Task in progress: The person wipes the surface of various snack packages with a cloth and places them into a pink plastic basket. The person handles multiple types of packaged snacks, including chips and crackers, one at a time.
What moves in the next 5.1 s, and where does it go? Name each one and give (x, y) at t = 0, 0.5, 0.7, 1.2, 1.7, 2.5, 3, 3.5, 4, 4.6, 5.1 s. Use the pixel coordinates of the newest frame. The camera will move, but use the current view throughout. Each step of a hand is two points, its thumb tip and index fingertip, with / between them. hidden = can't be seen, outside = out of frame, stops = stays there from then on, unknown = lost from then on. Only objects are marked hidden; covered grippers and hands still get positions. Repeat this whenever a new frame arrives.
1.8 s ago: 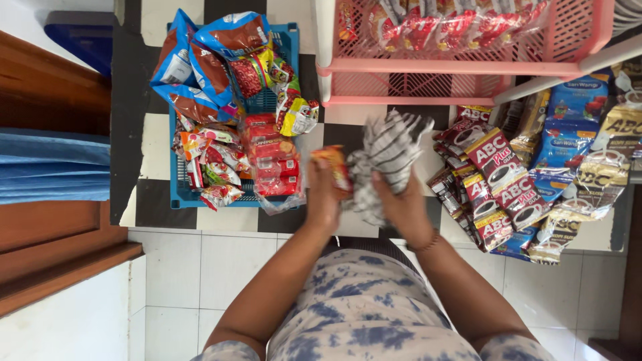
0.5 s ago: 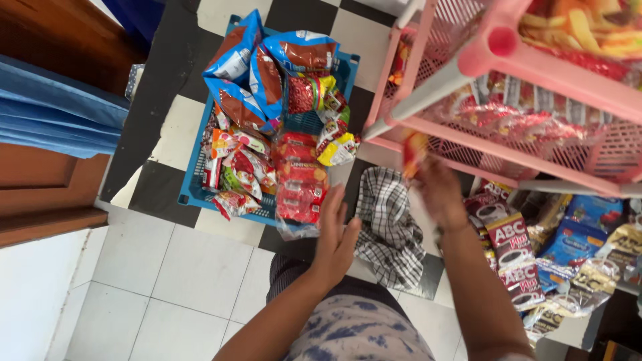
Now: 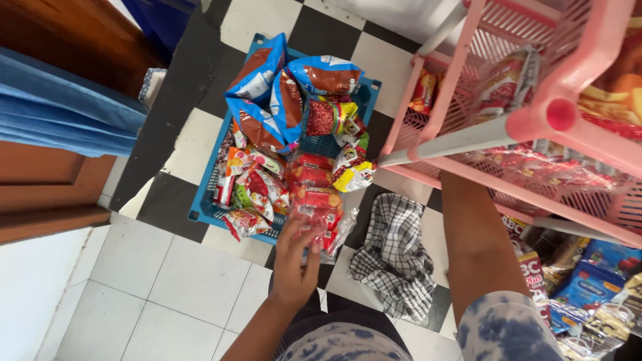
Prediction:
black and white checkered cloth: (395, 255) (395, 255) (395, 255) (395, 255) (395, 255) (401, 309) (419, 269) (425, 254) (383, 311) (391, 271) (391, 271)
red-orange cracker packet: (317, 220) (317, 235) (313, 230) (339, 226) (348, 239) (382, 261) (400, 272) (396, 247) (408, 259) (381, 233) hidden
clear plastic bag of red cracker packets: (317, 199) (319, 208) (316, 199) (314, 202) (322, 211) stops
left hand: (314, 246)/(315, 231) (316, 258)/(289, 222) (301, 235)/(296, 230) (290, 236)/(283, 221) (362, 283)/(349, 243) (421, 294)/(426, 273) (417, 274)/(423, 269) (417, 263)/(426, 259) (446, 303)/(439, 276) (389, 244)/(391, 225) (369, 268)/(373, 248)
right hand: (454, 85)/(457, 83) (387, 231)/(385, 224) (330, 257)/(327, 242) (333, 262)/(341, 228) (372, 277)/(383, 237) (424, 294)/(422, 272) (441, 288)/(433, 269) (433, 290)/(445, 262) (422, 284)/(406, 270) (409, 286)/(418, 251) (461, 151)/(476, 147)

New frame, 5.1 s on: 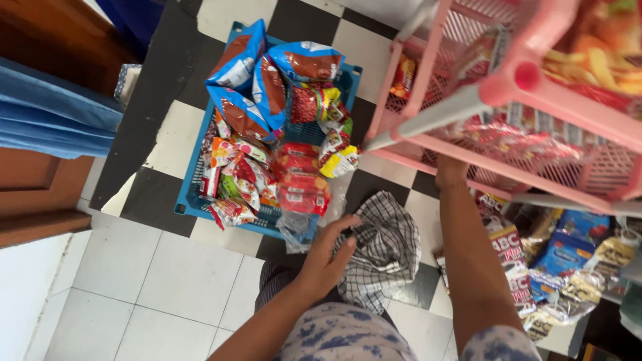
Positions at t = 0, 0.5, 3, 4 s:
red-orange cracker packet: (304, 202) (304, 202) (304, 202) (287, 213)
left hand: (352, 243)/(355, 224) (332, 239)/(340, 224) (288, 254)/(293, 241) (272, 251)/(266, 229)
right hand: (436, 132)/(449, 127) (422, 97)/(438, 91) (423, 146)/(428, 132) (296, 234)/(294, 219)

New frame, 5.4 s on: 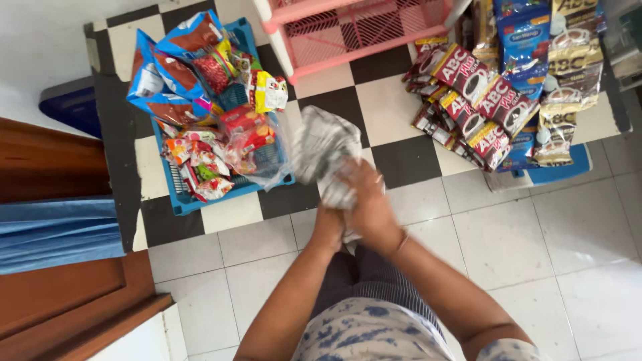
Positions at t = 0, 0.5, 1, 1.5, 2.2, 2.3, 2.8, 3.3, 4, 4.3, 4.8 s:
black and white checkered cloth: (327, 155) (335, 153) (341, 134) (341, 134) (341, 134) (341, 134) (336, 153) (281, 148) (228, 109) (237, 116) (269, 142)
red-orange cracker packet: hidden (321, 176) (320, 155) (317, 133) (303, 47) stops
clear plastic bag of red cracker packets: (253, 142) (253, 142) (253, 142) (253, 142) (253, 142) (253, 142) (253, 142) (245, 130) (191, 102) (191, 114) (244, 164)
left hand: (341, 189)/(351, 179) (307, 169)/(321, 155) (306, 160)/(312, 148) (327, 156)/(313, 139) (333, 188)/(326, 175) (322, 193)/(314, 180) (249, 181)/(210, 154) (256, 157)/(246, 131) (166, 112)/(193, 100) (181, 124)/(196, 115) (200, 134)/(213, 122)
right hand: (347, 194)/(348, 162) (352, 199)/(344, 168) (331, 173)/(328, 143) (336, 135)/(329, 124) (307, 46)/(307, 42) (305, 41)/(305, 35) (345, 162)/(339, 137) (283, 147)/(282, 119) (241, 149)/(212, 140) (245, 169)/(218, 146) (253, 138)/(250, 111)

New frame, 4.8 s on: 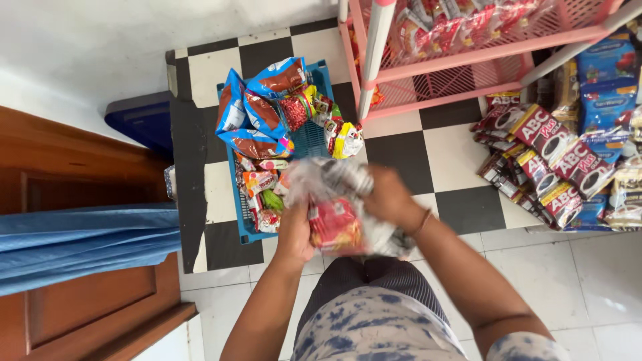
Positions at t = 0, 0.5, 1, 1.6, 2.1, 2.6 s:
black and white checkered cloth: (361, 196) (432, 157) stops
clear plastic bag of red cracker packets: (329, 213) (364, 243) (413, 252) (431, 133) (429, 92) (391, 108)
left hand: (302, 187)/(311, 175) (347, 215)/(355, 205) (379, 213)/(370, 186) (437, 139)/(404, 117) (426, 136)/(395, 125) (416, 157)/(398, 143)
right hand: (352, 194)/(349, 168) (378, 274)/(365, 235) (429, 277)/(414, 215) (459, 130)/(446, 107) (450, 64)/(440, 57) (403, 87)/(405, 76)

